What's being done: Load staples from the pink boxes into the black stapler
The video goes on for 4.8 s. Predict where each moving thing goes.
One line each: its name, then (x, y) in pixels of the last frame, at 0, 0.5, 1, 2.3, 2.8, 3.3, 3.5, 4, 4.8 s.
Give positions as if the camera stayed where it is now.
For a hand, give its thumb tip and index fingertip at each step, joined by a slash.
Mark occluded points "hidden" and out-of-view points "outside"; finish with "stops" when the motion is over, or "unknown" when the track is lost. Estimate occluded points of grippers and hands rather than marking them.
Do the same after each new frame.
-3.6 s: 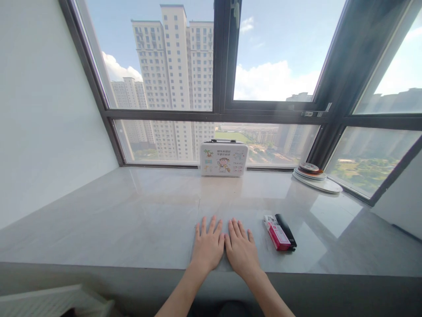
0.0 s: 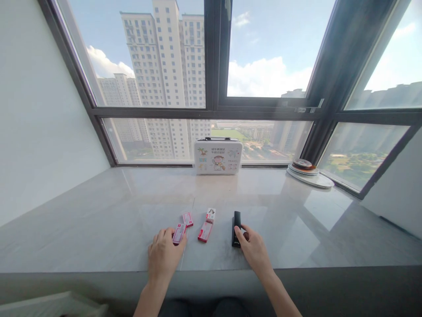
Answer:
black stapler: (236, 229) (237, 230) (236, 229) (219, 229) (237, 228) stops
pink staple box: (205, 232) (205, 232) (205, 232) (205, 232) (217, 244) (223, 251) (231, 248) (224, 244) (224, 244)
left hand: (182, 237)/(177, 237) (190, 232)/(183, 224) (189, 229)/(183, 221) (221, 245)/(223, 233) (218, 251)/(215, 239) (217, 258)/(218, 249) (217, 253)/(216, 244) (221, 252)/(218, 231) (216, 250)/(216, 238)
right hand: (239, 229)/(237, 229) (239, 228)/(238, 228) (239, 228)/(238, 228) (214, 224)/(217, 221) (271, 227)/(270, 226) (230, 242)/(232, 249) (239, 239)/(241, 247) (233, 227)/(231, 228) (220, 233)/(219, 233)

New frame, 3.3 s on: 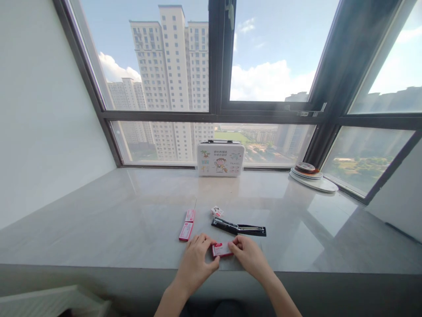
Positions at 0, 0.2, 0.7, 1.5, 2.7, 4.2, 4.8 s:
black stapler: (237, 229) (237, 229) (235, 227) (238, 226) (238, 226) (235, 227) (226, 218)
pink staple box: (222, 249) (230, 246) (173, 233) stops
left hand: (216, 257)/(218, 248) (217, 252)/(216, 244) (220, 252)/(218, 231) (216, 249)/(216, 237) (218, 236)/(220, 231) (197, 229)/(195, 212) (214, 226)/(210, 209)
right hand: (230, 242)/(231, 249) (238, 239)/(241, 248) (233, 228)/(231, 228) (220, 232)/(219, 233) (257, 225)/(259, 224) (232, 224)/(235, 222) (220, 211)/(225, 213)

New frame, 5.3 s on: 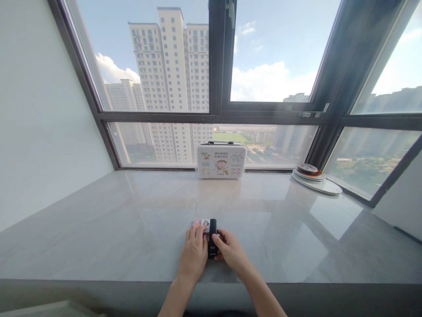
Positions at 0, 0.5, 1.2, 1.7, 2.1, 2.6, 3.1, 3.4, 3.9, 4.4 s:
black stapler: (213, 238) (183, 234) stops
pink staple box: (196, 224) (172, 220) (171, 224) stops
small white printed box: (205, 225) (180, 222) stops
left hand: (204, 236)/(208, 228) (176, 232)/(181, 225) (199, 242)/(207, 232) (225, 238)/(222, 223) stops
right hand: (213, 235)/(210, 233) (183, 231)/(181, 232) (224, 224)/(222, 217) (234, 241)/(235, 226) (235, 242)/(237, 226) (232, 242)/(235, 226) (233, 241)/(235, 226) (241, 242)/(242, 226) (237, 242)/(241, 226) (232, 240)/(237, 225)

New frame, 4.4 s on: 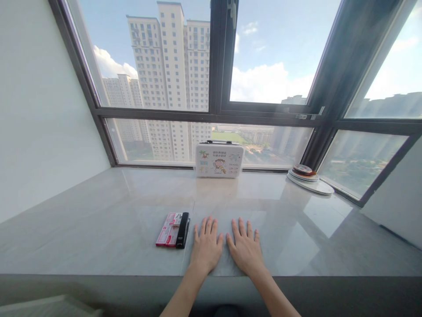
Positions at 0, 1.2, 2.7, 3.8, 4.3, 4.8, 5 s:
black stapler: (183, 231) (183, 231) (216, 229) (230, 225) stops
pink staple box: (172, 237) (172, 237) (172, 237) (217, 251) (225, 244) (220, 245) (218, 245)
left hand: (222, 236)/(219, 221) (222, 238)/(218, 222) (219, 252)/(220, 233) (212, 257)/(219, 247) (215, 251)/(215, 237) stops
right hand: (229, 237)/(234, 222) (234, 239)/(236, 224) (213, 224)/(213, 219) (224, 242)/(226, 245) (233, 239)/(236, 246) (224, 242)/(223, 242) (224, 243)/(222, 244)

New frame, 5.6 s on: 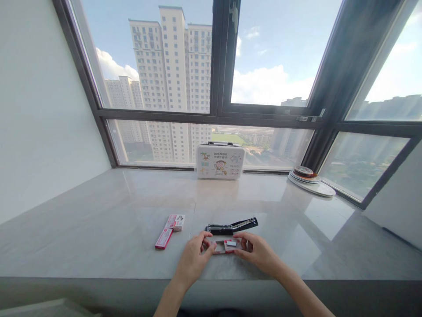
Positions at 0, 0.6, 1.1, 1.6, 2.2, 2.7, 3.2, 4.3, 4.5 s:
black stapler: (231, 227) (232, 227) (232, 228) (233, 229) (224, 230) (243, 232) (242, 242) (227, 238) (227, 238)
pink staple box: (228, 246) (228, 248) (228, 248) (228, 248) (228, 248) (213, 248) (200, 248) (218, 246) (218, 246)
pink staple box: (164, 238) (164, 238) (164, 238) (164, 238) (164, 238) (164, 238) (164, 238) (165, 238) (171, 248)
strip of staples: (231, 243) (225, 236) (220, 230) hidden hidden hidden hidden hidden hidden
left hand: (215, 244)/(214, 236) (212, 234)/(208, 227) (217, 238)/(212, 234) (217, 239)/(212, 234) (217, 238)/(213, 235) (228, 262)/(245, 251) (199, 260)/(207, 233) (164, 245)/(169, 231) (169, 259)/(172, 246)
right hand: (237, 251)/(235, 238) (226, 241)/(224, 240) (223, 231)/(219, 228) (238, 230)/(239, 242) (221, 230)/(224, 227) (239, 226)/(244, 233) (245, 237)/(240, 236) (236, 233)/(232, 230) (231, 237)/(230, 233)

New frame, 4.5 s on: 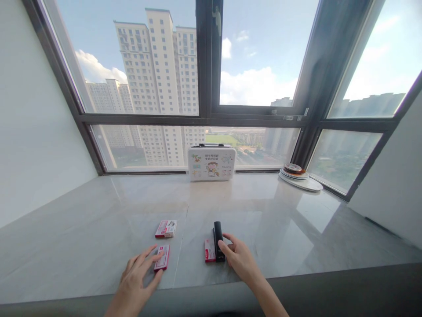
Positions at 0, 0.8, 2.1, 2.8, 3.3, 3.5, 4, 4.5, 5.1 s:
black stapler: (218, 241) (218, 240) (218, 239) (219, 239) (219, 240) (218, 240) (232, 236) (271, 230) (271, 232)
pink staple box: (162, 257) (211, 247) hidden hidden hidden hidden hidden hidden hidden
pink staple box: (161, 229) (161, 229) (211, 244) (211, 246) (210, 246) (209, 246) (224, 242) (264, 234) (265, 236)
small white printed box: (170, 228) (170, 228) (170, 228) (187, 230) (199, 231) (206, 229) (219, 226) (257, 220) (256, 222)
left hand: (159, 269)/(162, 254) (205, 249)/(204, 224) (215, 264)/(214, 234) (183, 229)/(182, 228) (199, 226)/(194, 241) (207, 227)/(202, 241) (222, 227)/(221, 242) (257, 224)/(260, 237) (209, 218)/(211, 221)
right hand: (222, 241)/(222, 235) (219, 246)/(219, 236) (219, 245)/(218, 237) (221, 252)/(225, 234) (215, 264)/(216, 245) (214, 264)/(213, 245) (231, 258)/(228, 246) (268, 250)/(264, 243) (280, 261)/(288, 268)

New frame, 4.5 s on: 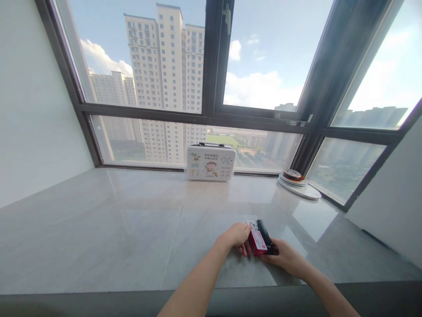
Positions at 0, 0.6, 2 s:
left hand: (252, 229)/(254, 242) (203, 219)/(205, 223) (207, 243)/(210, 229)
right hand: (262, 258)/(258, 250) (273, 269)/(281, 278) (228, 254)/(222, 243)

